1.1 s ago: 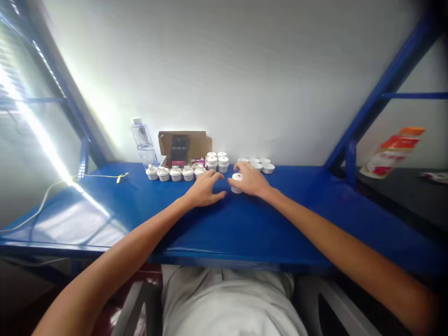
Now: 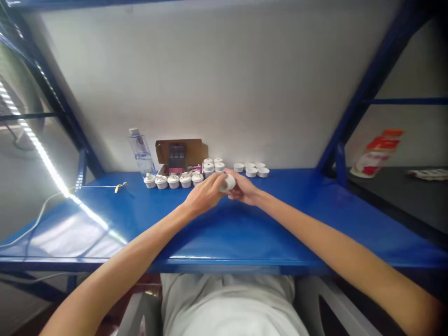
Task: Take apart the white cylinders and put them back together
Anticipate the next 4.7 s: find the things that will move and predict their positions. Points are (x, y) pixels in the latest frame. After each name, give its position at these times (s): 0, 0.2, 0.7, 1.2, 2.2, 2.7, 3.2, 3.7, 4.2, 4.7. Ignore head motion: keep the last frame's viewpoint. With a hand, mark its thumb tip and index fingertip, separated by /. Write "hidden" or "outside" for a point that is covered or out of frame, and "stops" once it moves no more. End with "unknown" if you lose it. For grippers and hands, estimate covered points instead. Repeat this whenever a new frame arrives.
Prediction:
white cylinder body: (224, 186) (213, 176) (205, 180) (202, 181) (149, 190) (145, 190) (141, 189) stops
white cylinder cap: (230, 182) (224, 176) (240, 175) (240, 174) stops
white cylinder body: (219, 170) (219, 170) (219, 170) (219, 170) (219, 170) (219, 170) (218, 173) (219, 187) (195, 171) (200, 178)
white cylinder cap: (219, 165) (219, 165) (219, 165) (219, 165) (219, 165) (219, 165) (218, 166) (225, 186) (220, 175) (228, 177)
left hand: (225, 190)/(227, 178) (217, 174)/(211, 182) (207, 180)/(202, 173) (206, 185)/(197, 182) (153, 194)/(146, 188) unknown
right hand: (224, 169)/(226, 182) (224, 177)/(224, 174) (239, 179)/(241, 176) (235, 183)/(238, 184) (237, 184)/(234, 177) (235, 184)/(230, 175) (220, 178)/(215, 166) (218, 177)/(220, 188) (219, 181)/(216, 174) (228, 179)/(232, 176)

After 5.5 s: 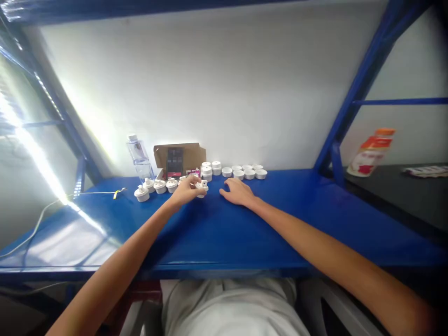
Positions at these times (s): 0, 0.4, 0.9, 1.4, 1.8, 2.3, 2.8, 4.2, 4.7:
white cylinder body: (202, 189) (200, 193) (171, 194) (159, 196) stops
white cylinder body: (216, 172) (216, 172) (216, 172) (215, 174) (216, 179) (210, 194) (216, 192) (179, 198) (173, 198)
white cylinder cap: (216, 164) (216, 164) (216, 164) (215, 166) (215, 172) (217, 193) (221, 191) (227, 178) (225, 177)
left hand: (206, 193)/(202, 184) (203, 197)/(201, 190) (173, 199)/(170, 194) (161, 199)/(157, 197) (176, 179)/(170, 180) (223, 204)/(216, 185) (212, 198)/(224, 193) (184, 199)/(179, 193) (177, 201)/(178, 186)
right hand: (220, 189)/(224, 185) (220, 189)/(223, 177) (221, 188)/(219, 175) (214, 179)/(209, 162) (216, 182)/(214, 175) (214, 182)/(214, 195) (214, 179)/(220, 192) (228, 188)/(229, 183) (211, 187)/(204, 171)

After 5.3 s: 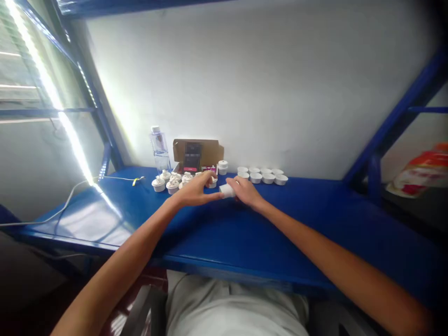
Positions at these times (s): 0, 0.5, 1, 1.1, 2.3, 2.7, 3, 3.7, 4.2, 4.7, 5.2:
white cylinder body: (225, 191) (228, 192) (214, 181) (214, 181) (217, 190) (215, 188) (216, 194) (198, 188) stops
white cylinder cap: (230, 189) (234, 191) (231, 182) (232, 187) (234, 169) stops
white cylinder body: (223, 172) (223, 172) (223, 172) (223, 172) (223, 172) (223, 172) (221, 172) (222, 193) (213, 180) (218, 186) (215, 190)
white cylinder cap: (223, 164) (223, 164) (223, 164) (223, 164) (223, 164) (223, 164) (221, 166) (229, 192) (226, 182) (236, 183) (234, 175)
left hand: (221, 198)/(218, 181) (225, 195)/(233, 192) (213, 173)/(215, 180) (215, 175)/(215, 179) (217, 192)/(218, 186) (215, 192)/(215, 182) (218, 203)/(220, 193) (233, 202)/(231, 185) (214, 170)/(214, 182) (220, 191)/(219, 181) (216, 196)/(213, 188)
right hand: (227, 181)/(230, 189) (226, 178)/(231, 191) (230, 188)/(226, 180) (231, 188)/(228, 181) (221, 194)/(223, 188) (225, 188)/(225, 179) (222, 175)/(219, 164) (228, 179)/(229, 194) (225, 188)/(221, 180) (235, 187)/(238, 179) (231, 193)/(231, 186)

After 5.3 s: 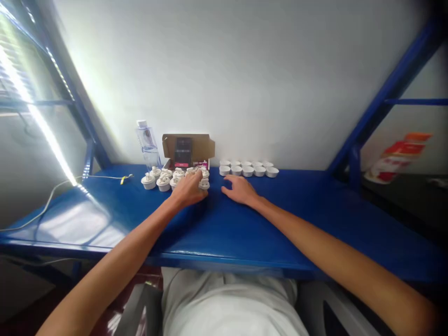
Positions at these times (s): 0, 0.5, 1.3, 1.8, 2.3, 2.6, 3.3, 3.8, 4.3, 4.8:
white cylinder body: (204, 185) (205, 183) (204, 182) (204, 182) (204, 182) (204, 182) (204, 182) (203, 183) (236, 195) (239, 193)
left hand: (205, 190)/(203, 182) (206, 187)/(209, 181) (215, 198)/(214, 199) (231, 211)/(230, 191) (232, 223)/(232, 193) (232, 222)/(232, 193) (230, 215)/(230, 198) (202, 186)/(208, 177) (228, 199)/(230, 188) (227, 178)/(227, 178)
right hand: (223, 187)/(223, 179) (222, 187)/(220, 177) (222, 187)/(220, 182) (229, 192)/(224, 179) (236, 207)/(230, 188) (235, 207)/(230, 187) unknown

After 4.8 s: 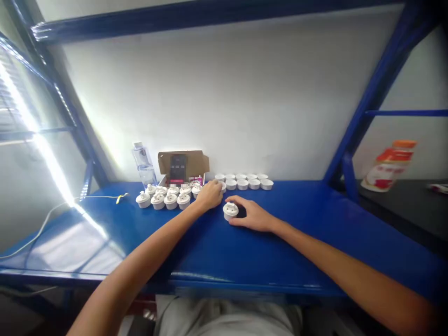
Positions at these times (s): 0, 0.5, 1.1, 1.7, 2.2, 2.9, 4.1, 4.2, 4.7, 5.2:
white cylinder body: (230, 211) (229, 203) (217, 207) (215, 210) (216, 210) (219, 207) stops
white cylinder cap: (222, 187) (213, 213) (215, 217) (216, 221) (216, 221) (219, 217) (237, 212) (239, 212) (229, 204) (230, 206)
left hand: (222, 194)/(222, 193) (219, 224)/(222, 197) (223, 234)/(225, 192) (220, 219)/(226, 201) (219, 218)/(221, 205) (224, 215)/(222, 204) (224, 207)/(215, 199) (225, 209)/(216, 200) stops
right hand: (231, 222)/(226, 203) (232, 210)/(231, 195) (222, 213)/(222, 190) (223, 216)/(218, 198) (228, 217)/(223, 201) (223, 225)/(217, 205) (230, 200)/(238, 203) (231, 198)/(239, 204) (230, 215)/(231, 199) (230, 216)/(231, 202)

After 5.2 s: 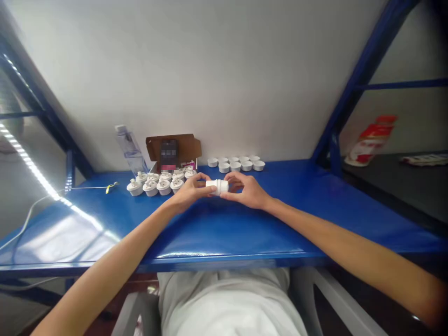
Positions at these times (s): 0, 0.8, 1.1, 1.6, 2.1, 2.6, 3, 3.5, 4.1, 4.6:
white cylinder body: (176, 185) (176, 185) (176, 185) (176, 185) (176, 185) (176, 185) (176, 185) (185, 185) (196, 185) (210, 186)
white cylinder cap: (213, 162) (213, 162) (213, 162) (213, 162) (213, 162) (213, 162) (211, 173) (209, 187) (215, 186) (214, 171)
white cylinder body: (212, 187) (212, 187) (216, 189) (213, 186) (216, 189) (209, 179) (202, 166) stops
white cylinder cap: (223, 187) (223, 185) (226, 188) (225, 185) (226, 188) (208, 172) (201, 159) stops
left hand: (217, 188)/(211, 183) (219, 189)/(213, 184) (222, 194)/(216, 185) (219, 190)/(214, 183) (223, 193)/(214, 185) (214, 190)/(209, 194) (215, 197)/(212, 200) (194, 184)/(194, 176) (202, 187)/(202, 181) (213, 184)/(212, 187)
right hand: (223, 197)/(224, 184) (222, 194)/(222, 177) (225, 186)/(224, 180) (227, 184)/(225, 175) (225, 184)/(225, 183) (209, 175)/(209, 172) (207, 163)/(204, 157) (212, 180)/(207, 180) (214, 192)/(210, 180) (215, 176)/(214, 166)

